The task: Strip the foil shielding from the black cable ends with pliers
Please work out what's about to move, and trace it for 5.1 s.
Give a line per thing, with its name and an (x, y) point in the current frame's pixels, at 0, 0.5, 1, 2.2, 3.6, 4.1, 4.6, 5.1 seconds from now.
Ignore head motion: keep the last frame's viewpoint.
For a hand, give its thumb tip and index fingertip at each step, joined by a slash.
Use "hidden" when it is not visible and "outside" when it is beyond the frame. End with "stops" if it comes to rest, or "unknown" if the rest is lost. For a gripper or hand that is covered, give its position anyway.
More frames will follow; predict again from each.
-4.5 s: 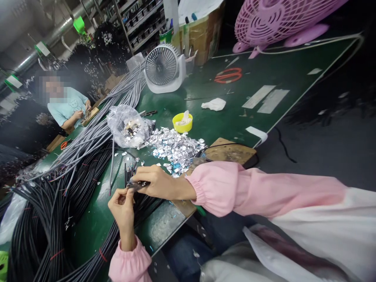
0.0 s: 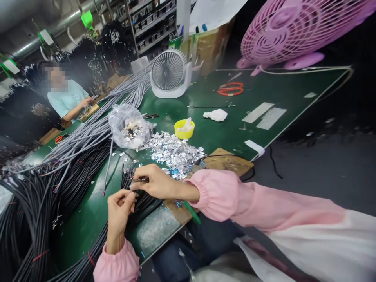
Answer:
small dark pliers: (140, 181) (137, 187) (138, 188) (136, 190) (139, 185) stops
left hand: (135, 193)/(136, 203) (128, 194)/(127, 203) (128, 193)/(129, 201) (122, 194)/(124, 203) (120, 194)/(122, 202) (121, 194)/(123, 201) (120, 191)/(128, 203) (118, 190)/(126, 202)
right hand: (132, 186)/(138, 189) (131, 185)/(127, 187) (133, 189)/(132, 190) (129, 195)/(130, 196) (126, 189)/(125, 196) (127, 187)/(125, 193) (129, 185)/(124, 185) (128, 186)/(124, 188)

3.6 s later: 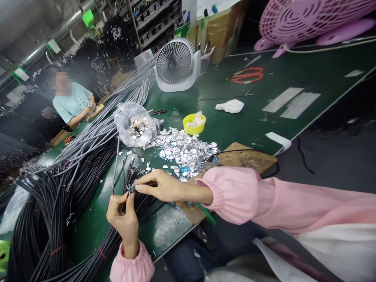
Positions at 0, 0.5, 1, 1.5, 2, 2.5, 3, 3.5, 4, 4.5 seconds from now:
small dark pliers: (147, 184) (147, 184) (146, 184) (147, 183) (148, 182) (148, 184) (141, 187) (152, 150) (141, 194) (147, 168)
black cable bundle with red tie: (106, 247) (106, 247) (106, 246) (104, 249) (106, 247) (106, 249) (106, 249) (106, 250) (108, 250) (107, 255)
left hand: (128, 194)/(131, 201) (129, 193)/(132, 200) (128, 190)/(137, 202) (126, 189)/(134, 201) (134, 193)/(136, 203) (139, 193)/(139, 202) (140, 191)/(140, 195) (136, 193)/(137, 203) (141, 195)/(143, 198) (137, 193)/(138, 205)
right hand: (134, 188)/(133, 196) (135, 187)/(134, 192) (137, 184)/(132, 184) (136, 185)/(132, 187) (140, 187)/(138, 190) (137, 187)/(142, 193) (143, 187)/(149, 187) (139, 157)/(148, 168) (141, 185)/(142, 188) (134, 171)/(151, 177)

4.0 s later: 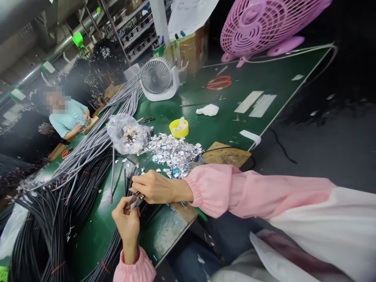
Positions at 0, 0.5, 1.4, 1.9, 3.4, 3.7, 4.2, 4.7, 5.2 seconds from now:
small dark pliers: (137, 199) (139, 173) (137, 175) (139, 182) (141, 184) (144, 195) (142, 183) (139, 176) (140, 177)
left hand: (137, 200)/(139, 203) (132, 198)/(134, 209) (135, 199)/(136, 210) (136, 201)/(137, 209) (133, 197)/(134, 207) (131, 198)/(132, 207) (133, 197)/(134, 206) (136, 198)/(137, 207) (135, 198)/(139, 201)
right hand: (136, 190)/(137, 193) (128, 177)/(144, 182) (128, 186)/(144, 190) (126, 182)/(147, 183) (134, 189)/(132, 190) (136, 195)/(134, 198) (135, 188)/(140, 194) stops

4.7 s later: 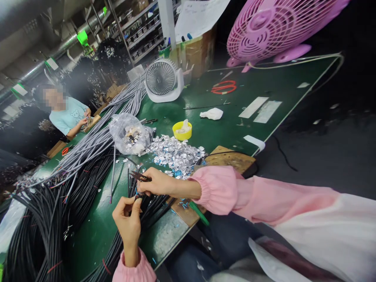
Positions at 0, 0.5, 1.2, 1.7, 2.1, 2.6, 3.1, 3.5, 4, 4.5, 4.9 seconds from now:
small dark pliers: (141, 177) (141, 178) (147, 185) (146, 187) (146, 182) (144, 177) (142, 179) (144, 179) (142, 182) hidden hidden
black cable bundle with red tie: (110, 262) (110, 258) (108, 259) (109, 259) (109, 259) (109, 258) (109, 259) (109, 259) (119, 240) (120, 239) (111, 258)
left hand: (137, 199)/(138, 207) (136, 198)/(139, 202) (135, 197)/(139, 206) (135, 197)/(139, 206) (137, 198)/(140, 206) (143, 200)/(145, 206) (134, 196)/(140, 204) (135, 196)/(140, 209) (126, 191)/(132, 195) (132, 189)/(135, 195) (133, 190)/(133, 191)
right hand: (138, 189)/(143, 194) (138, 191)/(144, 196) (138, 190)/(135, 192) (136, 190)/(134, 193) (137, 190)/(132, 186) (145, 196)/(135, 194) (139, 194)/(126, 187) (136, 191)/(128, 186) (140, 184)/(124, 179) (179, 129)/(181, 122) (178, 130)/(176, 125)

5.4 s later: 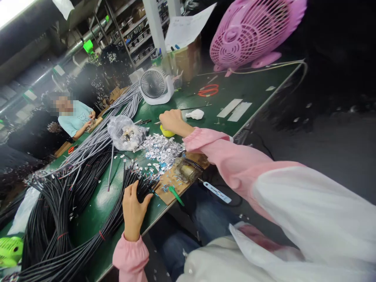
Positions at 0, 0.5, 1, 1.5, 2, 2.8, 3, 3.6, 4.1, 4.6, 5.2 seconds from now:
small dark pliers: hidden (141, 177) (140, 167) (138, 168) (136, 167) (135, 163) (136, 164) (135, 164) (136, 171) stops
black cable bundle with red tie: (106, 231) (107, 240) (78, 238) (79, 224) (84, 222) (93, 210) (94, 207) (95, 204) stops
left hand: (147, 193)/(140, 183) (123, 235)/(112, 221) (87, 237)/(78, 231) (95, 204)/(96, 204) (131, 188)/(132, 190) (131, 175)/(133, 176) (132, 175)/(133, 176) (130, 175)/(133, 177) (125, 176)/(124, 179) (126, 176)/(125, 179) (124, 173)/(128, 177)

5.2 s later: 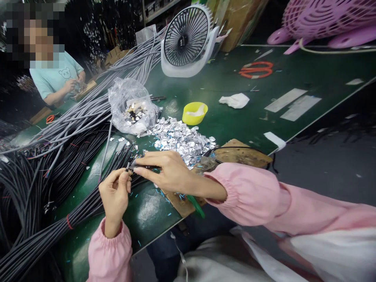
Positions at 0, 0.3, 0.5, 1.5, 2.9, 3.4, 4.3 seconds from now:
small dark pliers: (148, 168) (151, 162) (154, 176) (149, 175) (146, 166) (147, 168) (146, 165)
black cable bundle with red tie: (76, 216) (75, 217) (72, 220) (75, 222) (74, 221) (76, 220) (72, 223)
left hand: (127, 169)/(130, 174) (127, 176)/(129, 193) (135, 180)/(133, 196) (136, 174)/(137, 179) (130, 173)/(132, 175) (132, 174)/(131, 178) (123, 175)/(125, 181)
right hand: (134, 168)/(130, 164) (136, 169)/(131, 165) (145, 171)/(137, 180) (140, 175)/(140, 179) (135, 167)/(132, 169) (137, 170)/(133, 170) (133, 165)/(125, 164)

